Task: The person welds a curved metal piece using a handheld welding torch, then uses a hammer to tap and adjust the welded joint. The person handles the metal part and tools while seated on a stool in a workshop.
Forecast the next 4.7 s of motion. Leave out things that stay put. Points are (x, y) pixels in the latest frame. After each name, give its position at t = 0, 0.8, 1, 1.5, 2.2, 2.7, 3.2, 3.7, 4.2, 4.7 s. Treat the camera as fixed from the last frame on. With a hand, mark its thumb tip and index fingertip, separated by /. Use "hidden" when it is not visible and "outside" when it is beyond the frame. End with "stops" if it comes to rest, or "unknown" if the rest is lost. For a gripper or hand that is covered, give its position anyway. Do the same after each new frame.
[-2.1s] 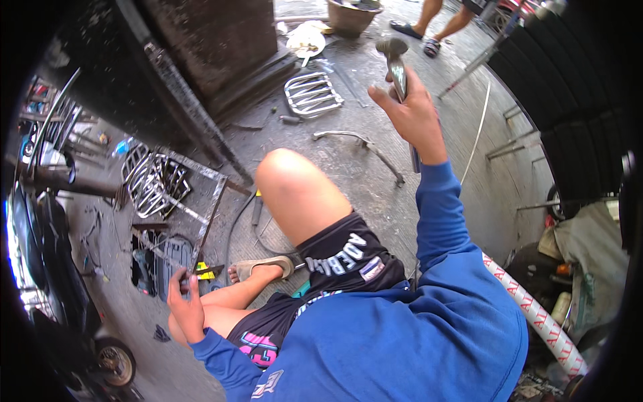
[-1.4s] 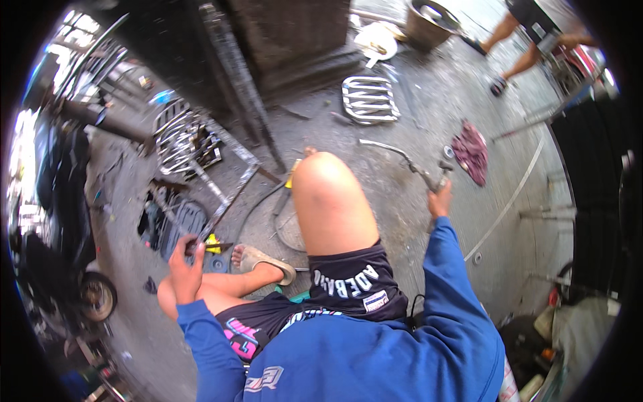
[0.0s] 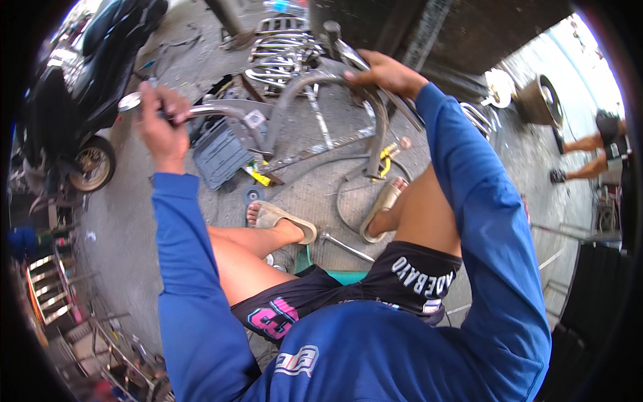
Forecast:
metal-handled hammer: (354, 58) (509, 204) (503, 201) (496, 187) (504, 186) (497, 185) (488, 200) (483, 205) hidden hidden
U-shaped curved metal tube: (340, 79) (487, 203) (475, 207) (483, 200) (484, 195) (489, 196) (489, 196) (479, 195) (527, 160) (412, 53)
bent metal lever with bracket and round cap: (216, 110) (437, 175) (429, 190) (440, 177) (441, 174) (438, 179) (432, 170) (444, 165) (411, 81) (280, 78)
left hand: (143, 86)/(158, 109) (468, 150)/(462, 161) (452, 157)/(447, 169) (465, 148)/(458, 158) (467, 145)/(462, 150) (470, 152)/(464, 155) (457, 145)/(452, 154) (473, 146)/(464, 156) (439, 22)/(428, 51) (203, 41)/(218, 69)
right hand: (342, 76)/(344, 66) (484, 208)/(490, 208) (481, 213)/(489, 217) (457, 211)/(452, 219) (462, 217)/(455, 224) (453, 211)/(446, 223) (437, 227)/(434, 235) (465, 205)/(476, 201) (516, 172)/(529, 160) (418, 70)/(416, 36)

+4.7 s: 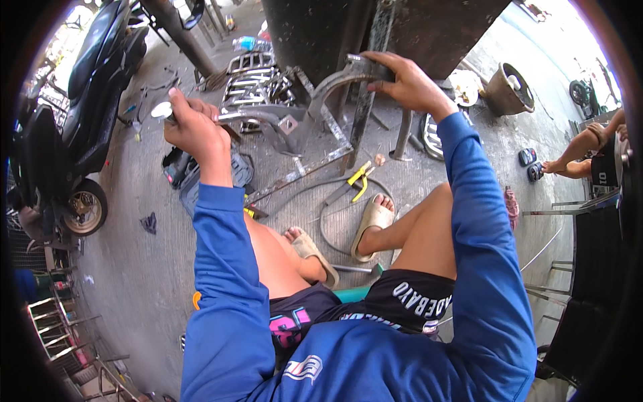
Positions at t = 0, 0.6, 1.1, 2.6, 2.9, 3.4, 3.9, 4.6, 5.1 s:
U-shaped curved metal tube: (360, 71) (339, 73) (341, 70) (341, 76) (345, 81) (339, 75) (330, 79) stops
bent metal lever with bracket and round cap: (246, 115) (234, 120) (237, 118) (242, 153) (250, 163) (306, 177) (330, 180) (337, 179) (336, 175)
left hand: (173, 89)/(189, 113) (166, 99)/(179, 120) (163, 104)/(177, 126) (197, 113)/(208, 130) (244, 113)/(240, 134) (334, 191)/(307, 177) (417, 247)/(389, 219) (437, 236)/(398, 209) (429, 236)/(396, 203)
right hand: (370, 86)/(364, 55) (346, 86)/(338, 58) (345, 82)/(339, 53) (353, 85)/(347, 61) (356, 90)/(351, 65) (353, 77)/(343, 55) (343, 76)/(326, 55) stops

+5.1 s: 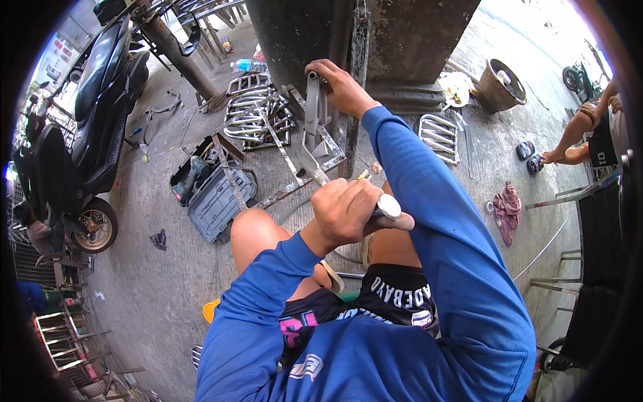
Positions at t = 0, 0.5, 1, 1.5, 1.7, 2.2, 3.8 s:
U-shaped curved metal tube: (312, 92) (313, 92) (314, 92) (315, 92) (316, 92) (313, 93) (289, 157)
bent metal lever with bracket and round cap: (318, 175) (313, 175) (311, 173) (310, 174) (310, 174) (295, 157) (243, 215)
left hand: (411, 224)/(375, 195) (403, 225)/(366, 195) (402, 222)/(364, 192) (405, 225)/(364, 198) (405, 223)/(364, 196) (349, 207)/(311, 179) (188, 224)/(207, 233)
right hand: (326, 89)/(307, 71) (329, 89)/(309, 71) (331, 89)/(309, 70) (331, 88)/(308, 69) (330, 88)/(309, 69) (332, 89)/(310, 71) (297, 159)/(281, 149)

